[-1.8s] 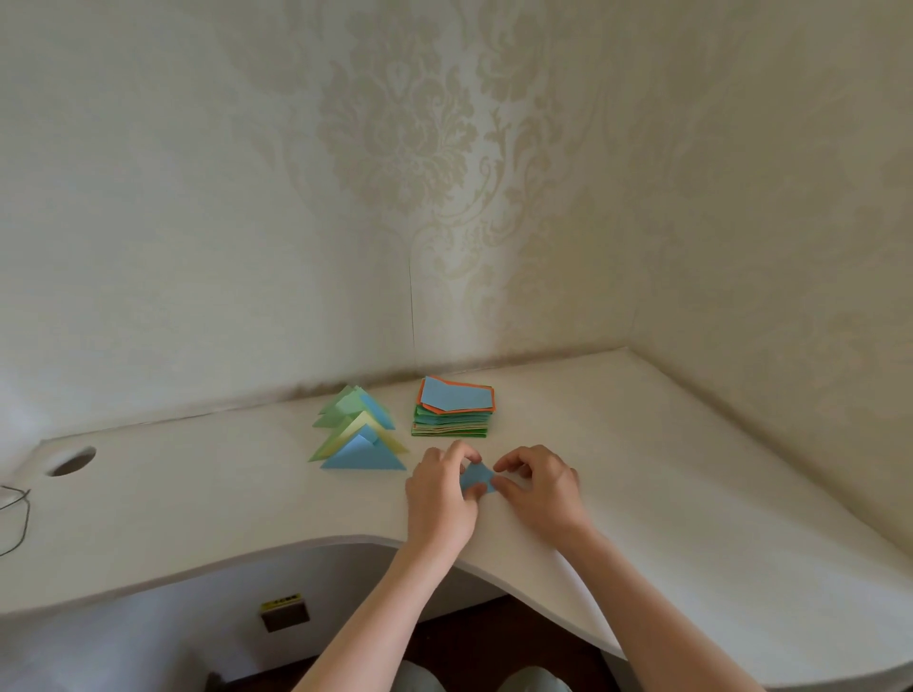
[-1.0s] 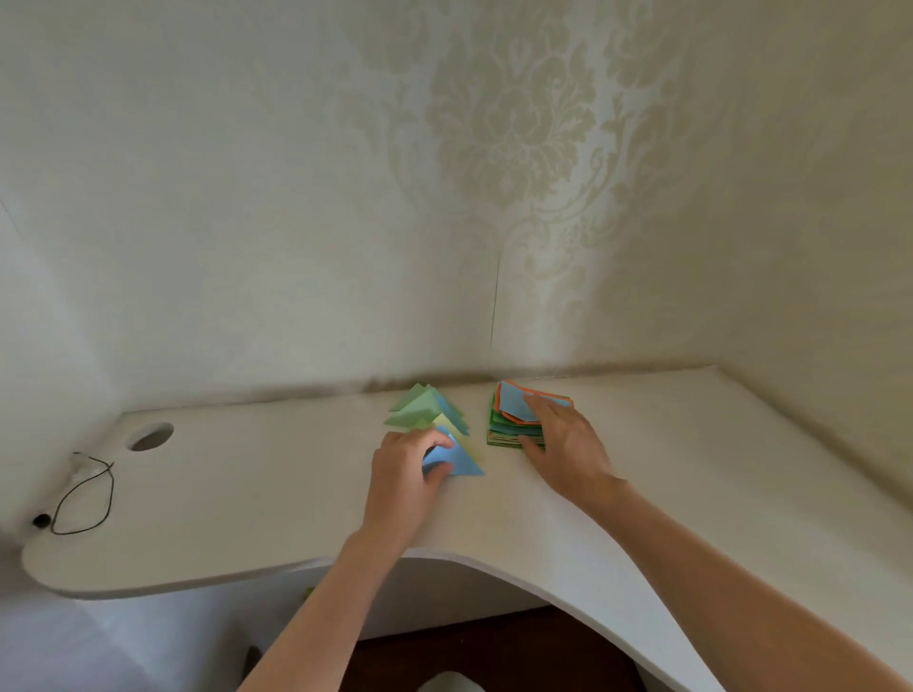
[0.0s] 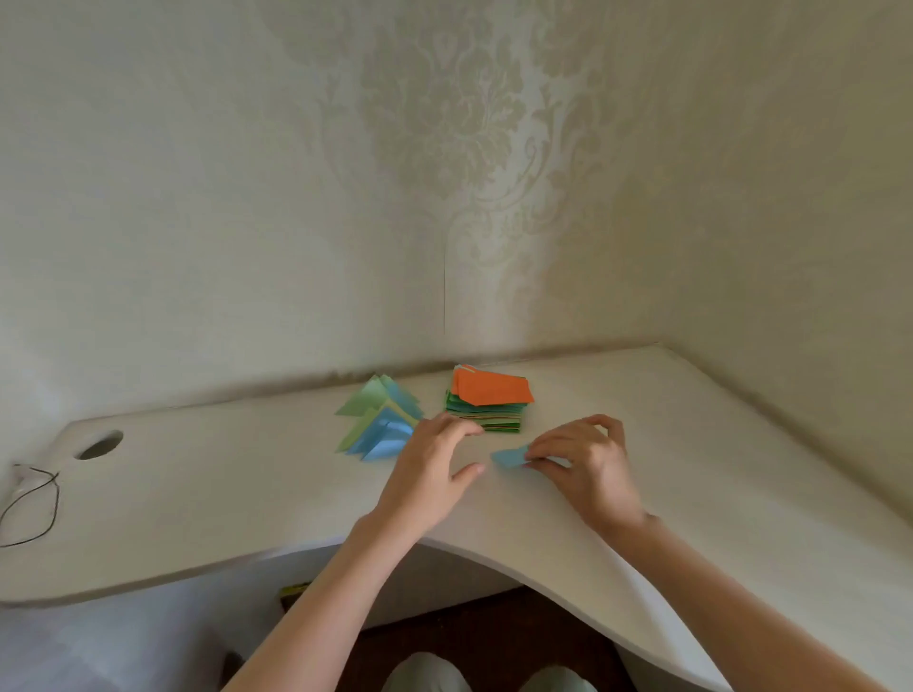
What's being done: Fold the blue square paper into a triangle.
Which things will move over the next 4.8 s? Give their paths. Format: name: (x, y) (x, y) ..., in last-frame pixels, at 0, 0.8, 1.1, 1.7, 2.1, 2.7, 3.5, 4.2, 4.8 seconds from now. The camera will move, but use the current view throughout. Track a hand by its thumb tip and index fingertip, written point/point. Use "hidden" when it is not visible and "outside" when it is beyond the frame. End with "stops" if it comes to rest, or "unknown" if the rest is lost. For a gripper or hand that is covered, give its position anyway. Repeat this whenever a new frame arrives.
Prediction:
blue paper sheet: (519, 457) (536, 467) (534, 471) (531, 470) (537, 472) (541, 465) (549, 469) (512, 477) (497, 470)
left hand: (480, 459)/(477, 429) (539, 474)/(524, 466) (533, 477)/(519, 465) (501, 493)/(525, 465) (515, 483)/(524, 482) (543, 470)/(526, 439) (541, 487)/(545, 461) (507, 492)/(505, 456) (493, 467)/(488, 439)
right hand: (529, 466)/(529, 461) (541, 485)/(545, 459) (538, 486)/(538, 452) (540, 470)/(543, 470) (548, 491)/(551, 478) (544, 481)/(560, 478) (551, 488)/(562, 453) (545, 487)/(530, 447) (501, 466)/(520, 475)

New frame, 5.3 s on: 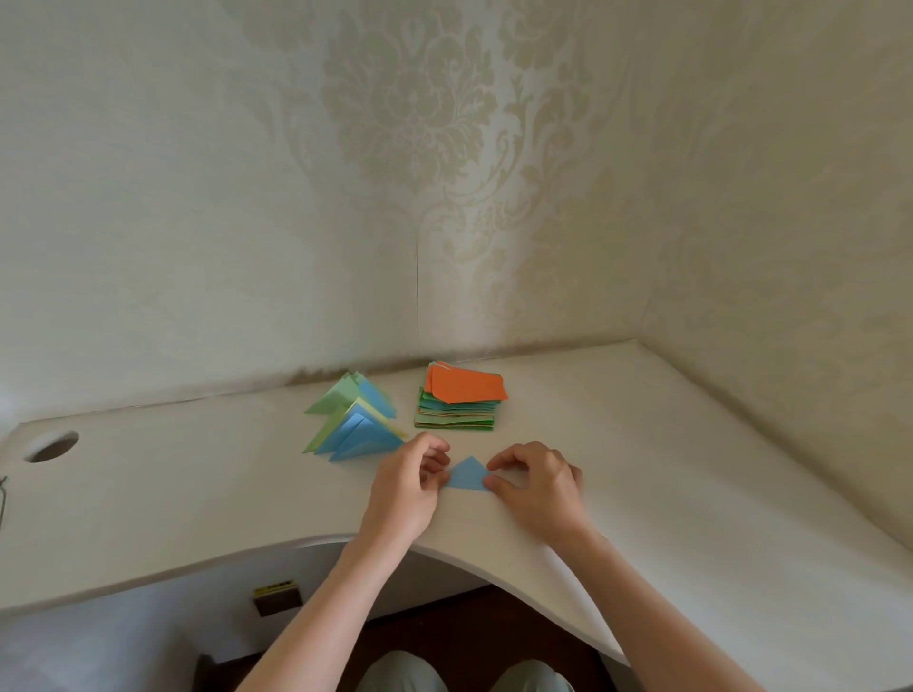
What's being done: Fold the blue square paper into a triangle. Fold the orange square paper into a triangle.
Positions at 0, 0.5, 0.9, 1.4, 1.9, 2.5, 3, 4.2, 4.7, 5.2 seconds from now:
blue paper sheet: (468, 475) (466, 470) (450, 480) (361, 426) (369, 442) (374, 439) (358, 442) stops
orange paper sheet: (466, 384) (466, 384) (466, 384) (466, 384) (454, 385) (459, 383) (517, 457) (512, 461) (523, 467) (523, 464)
left hand: (443, 469)/(451, 451) (480, 473)/(464, 449) (446, 483)/(450, 467) (343, 435)/(348, 429) (349, 455)/(354, 445) (343, 436)/(370, 427) (502, 494)/(508, 475) (471, 486)/(512, 459) (502, 481)/(509, 468) (533, 474)/(510, 447)
right hand: (485, 471)/(489, 463) (491, 472)/(489, 462) (494, 458)/(492, 455) (419, 451)/(417, 436) (448, 407)/(456, 374) (487, 387)/(487, 386) (514, 493)/(508, 484) (513, 477)/(516, 479) (542, 489)/(546, 484) (537, 478)/(540, 470)

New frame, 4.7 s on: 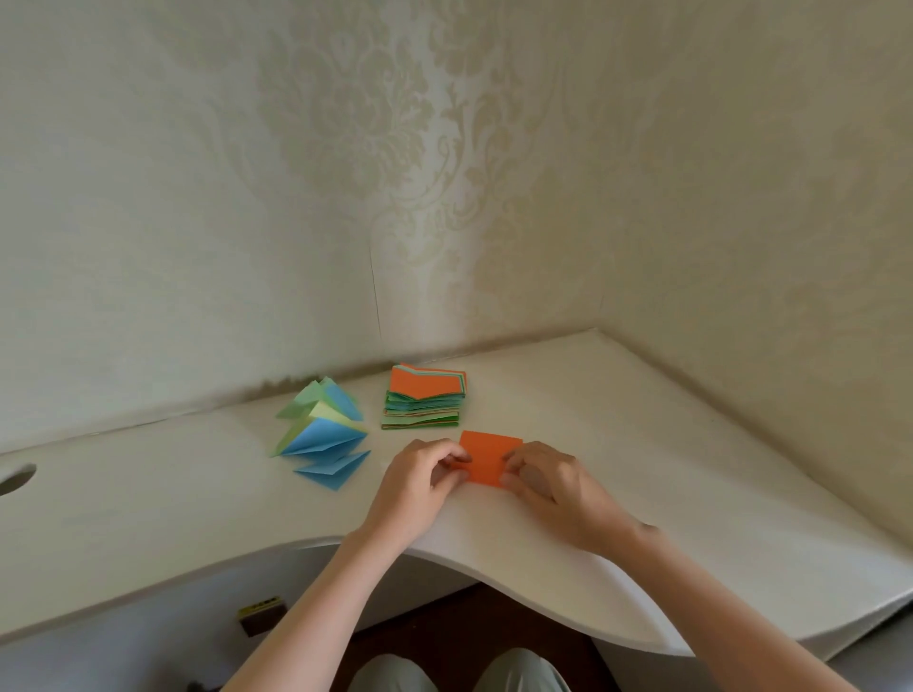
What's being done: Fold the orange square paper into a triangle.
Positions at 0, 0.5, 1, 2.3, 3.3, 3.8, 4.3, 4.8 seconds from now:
orange paper sheet: (488, 458) (489, 455) (492, 458) (467, 458) (463, 461) (469, 454) (369, 478) (330, 468)
left hand: (468, 473)/(473, 460) (496, 464)/(474, 440) (455, 465)/(460, 443) (450, 461)/(442, 441) (444, 456)/(440, 437) (454, 450)/(455, 425) (350, 476)/(348, 472) (308, 483)/(309, 477)
right hand: (504, 477)/(509, 473) (500, 467)/(504, 459) (507, 479)/(502, 445) (479, 458)/(482, 441) (484, 462)/(486, 441) (483, 461)/(483, 442) (447, 426)/(441, 413) (424, 417)/(422, 394)

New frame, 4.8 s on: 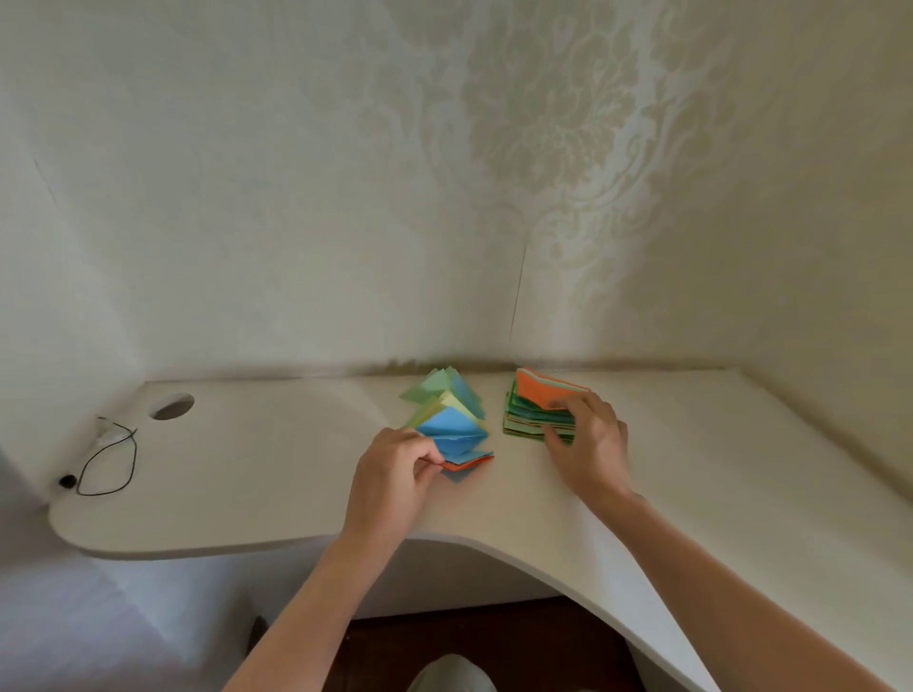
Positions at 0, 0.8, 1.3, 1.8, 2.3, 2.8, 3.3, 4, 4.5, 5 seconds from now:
blue paper triangle: (459, 472) (455, 453) (453, 430) (445, 407) (442, 414) (435, 409) stops
blue paper sheet: (455, 444) (455, 444) (442, 420) (442, 401) (441, 407) (434, 400) stops
orange paper sheet: (459, 464) (434, 468) (453, 458) (448, 441) (441, 443) (441, 439) (441, 441) stops
orange paper sheet: (544, 391) (544, 391) (544, 391) (544, 391) (544, 391) (544, 391) (544, 391) (541, 391) (614, 478) (622, 489)
left hand: (435, 473)/(440, 468) (401, 469)/(412, 465) (434, 450)/(439, 446) (441, 441)/(436, 426) (426, 432)/(428, 416) (422, 422)/(422, 398) (429, 427)/(419, 392) (409, 446)/(396, 424) (581, 506)/(581, 473) (617, 492)/(609, 478)
right hand: (551, 430)/(551, 405) (468, 462)/(470, 443) (469, 425)/(466, 423) (467, 448)/(469, 435) (447, 433)/(455, 423) (437, 438)/(448, 415) (535, 397)/(543, 385) (542, 404)/(541, 405) (621, 502)/(626, 496) (614, 504)/(617, 481)

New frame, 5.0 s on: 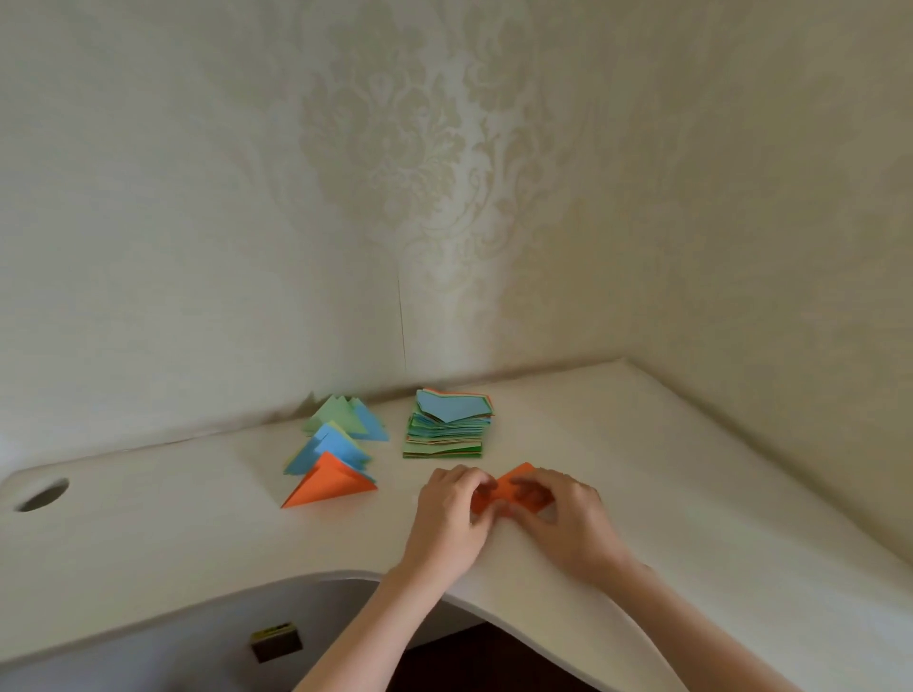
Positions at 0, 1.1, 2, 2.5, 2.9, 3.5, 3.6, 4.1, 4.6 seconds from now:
orange paper sheet: (511, 491) (508, 513) (514, 506) (526, 512) (514, 525) (473, 515) (472, 511) (468, 515) (478, 512)
left hand: (504, 495)/(498, 483) (476, 522)/(499, 518) (502, 504)/(490, 471) (508, 509)/(522, 485) (529, 532)/(512, 485) (455, 514)/(457, 493) (457, 507)/(458, 487) (452, 512)/(453, 489) (467, 501)/(463, 472)
right hand: (500, 507)/(503, 485) (515, 514)/(516, 509) (511, 514)/(517, 484) (517, 513)/(518, 487) (595, 537)/(540, 477) (488, 513)/(490, 489) (486, 506)/(492, 488) (482, 507)/(490, 493) (491, 506)/(488, 492)

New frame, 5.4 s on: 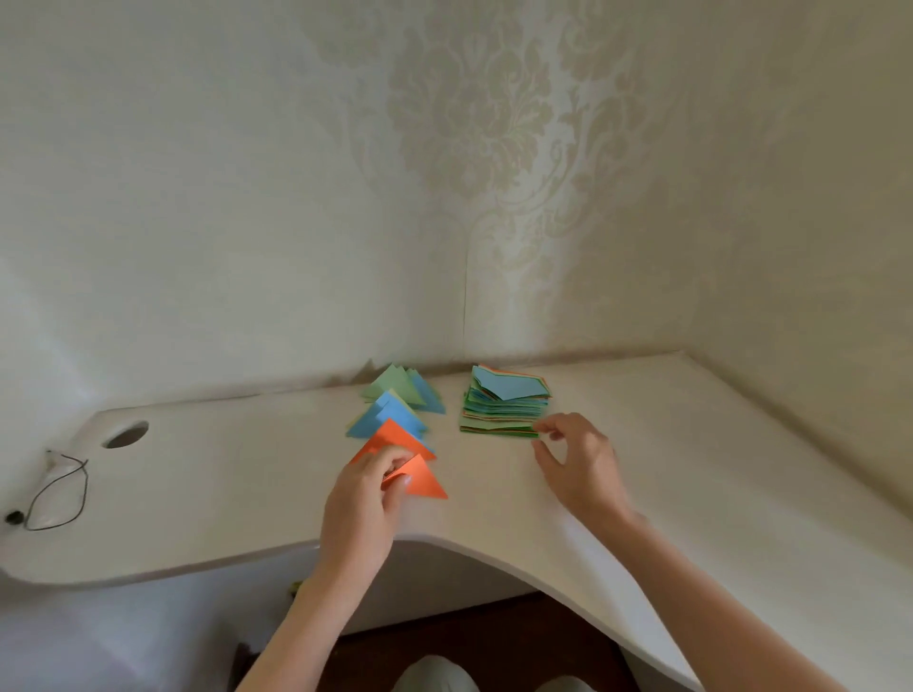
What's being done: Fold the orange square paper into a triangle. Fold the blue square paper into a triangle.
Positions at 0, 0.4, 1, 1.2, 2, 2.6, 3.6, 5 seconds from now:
orange paper sheet: (415, 479) (401, 451) (397, 453) (401, 459) (391, 468) stops
blue paper sheet: (509, 385) (491, 383) (493, 380) (516, 385) (548, 475) (547, 473) (548, 478) (554, 481)
left hand: (406, 475)/(413, 456) (383, 442)/(385, 424) (379, 456)/(388, 439) (387, 454)/(389, 440) (527, 502)/(531, 482) (542, 488)/(533, 478) (522, 492)/(537, 482) (539, 478)/(530, 452)
right hand: (538, 445)/(535, 429) (487, 398)/(494, 377) (498, 391)/(500, 390) (520, 391)/(523, 386) (553, 508)/(553, 505) (538, 494)/(547, 475) (559, 480)/(564, 499) (569, 497)/(568, 475)

